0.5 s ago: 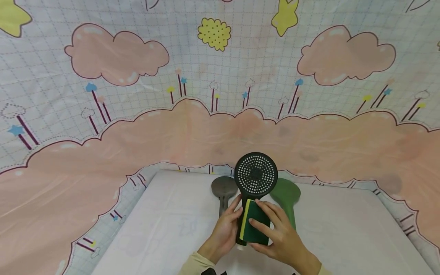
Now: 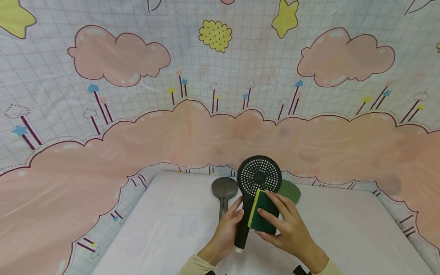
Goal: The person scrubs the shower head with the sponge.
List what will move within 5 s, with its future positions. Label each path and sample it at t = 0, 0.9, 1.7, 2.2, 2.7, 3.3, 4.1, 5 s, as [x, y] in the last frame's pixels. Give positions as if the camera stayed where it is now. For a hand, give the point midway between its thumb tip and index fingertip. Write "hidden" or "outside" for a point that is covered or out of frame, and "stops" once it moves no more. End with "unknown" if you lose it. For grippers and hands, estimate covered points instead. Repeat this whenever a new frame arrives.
black shower head: [254, 189] [253, 192] [255, 195] [257, 197] [256, 201] [256, 206] [253, 214] [251, 197]
green and yellow sponge: [264, 212] [274, 195] [278, 190] [269, 195] [272, 190] [268, 191] [265, 194] [275, 198]
left hand: [239, 201] [240, 205] [242, 209] [244, 210] [244, 214] [246, 214] [244, 217] [236, 210]
right hand: [252, 221] [263, 203] [266, 197] [259, 202] [261, 197] [258, 198] [254, 201] [264, 204]

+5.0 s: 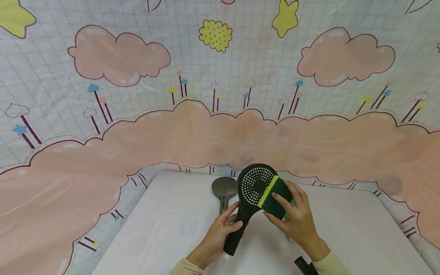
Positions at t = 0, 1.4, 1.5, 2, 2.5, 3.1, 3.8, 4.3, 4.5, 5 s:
green and yellow sponge: [276, 197] [281, 198] [282, 198] [295, 200] [304, 202] [317, 208] [321, 216] [317, 220] [317, 220] [312, 220]
left hand: [237, 210] [233, 207] [233, 207] [237, 215] [240, 211] [247, 208] [252, 204] stops
right hand: [264, 204] [270, 205] [270, 205] [283, 206] [295, 208] [305, 213] [310, 218] [304, 221] [304, 221] [300, 222]

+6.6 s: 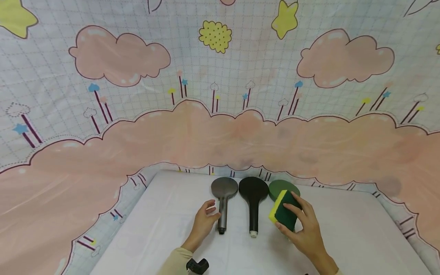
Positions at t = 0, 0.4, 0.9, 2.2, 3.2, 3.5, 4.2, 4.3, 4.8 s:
gray shower head: [223, 197] [223, 197] [224, 197] [221, 194] [239, 183] [244, 183] [246, 183] [246, 184] [247, 190]
green and yellow sponge: [285, 211] [277, 208] [277, 209] [280, 206] [264, 199] [263, 198] [264, 197] [266, 196] [271, 195]
left hand: [213, 206] [215, 206] [218, 207] [215, 207] [230, 204] [233, 205] [234, 205] [234, 206] [232, 212]
right hand: [275, 214] [266, 212] [267, 212] [270, 211] [255, 204] [253, 203] [254, 203] [255, 202] [261, 199]

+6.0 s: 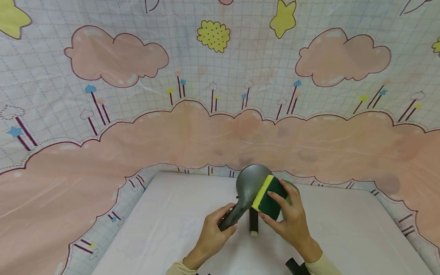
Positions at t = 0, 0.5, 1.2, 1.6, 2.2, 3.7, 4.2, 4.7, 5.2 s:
gray shower head: [249, 192] [250, 195] [252, 193] [252, 196] [253, 197] [254, 199] [255, 197] [255, 200] [255, 201]
green and yellow sponge: [270, 198] [276, 194] [266, 202] [273, 195] [276, 192] [279, 186] [270, 193] [277, 187] [278, 187]
right hand: [260, 203] [265, 198] [256, 209] [263, 201] [266, 196] [267, 190] [260, 198] [269, 192] [270, 192]

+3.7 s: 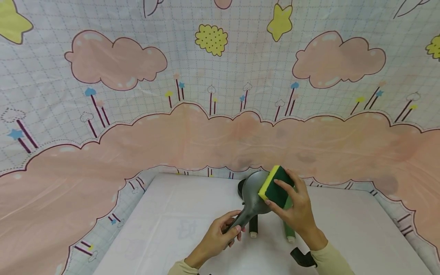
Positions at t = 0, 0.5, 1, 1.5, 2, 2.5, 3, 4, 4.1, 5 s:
green and yellow sponge: [277, 187] [268, 194] [275, 188] [276, 188] [264, 197] [270, 193] [274, 190] [265, 195] [267, 193] [261, 202]
right hand: [266, 191] [259, 199] [267, 193] [268, 193] [255, 204] [262, 199] [266, 196] [257, 202] [259, 200] [253, 211]

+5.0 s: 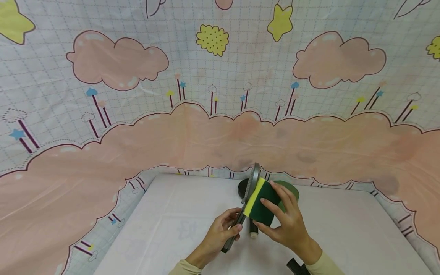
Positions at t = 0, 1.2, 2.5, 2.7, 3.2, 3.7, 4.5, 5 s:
gray shower head: [248, 196] [246, 202] [249, 210] [248, 209] [248, 210] [250, 212] [248, 197] [247, 195]
green and yellow sponge: [263, 201] [268, 199] [277, 195] [276, 196] [276, 202] [278, 197] [271, 195] [265, 195]
left hand: [239, 217] [232, 222] [230, 229] [230, 228] [229, 227] [230, 228] [234, 220] [238, 216]
right hand: [254, 210] [260, 208] [271, 197] [269, 199] [268, 206] [272, 199] [263, 202] [257, 204]

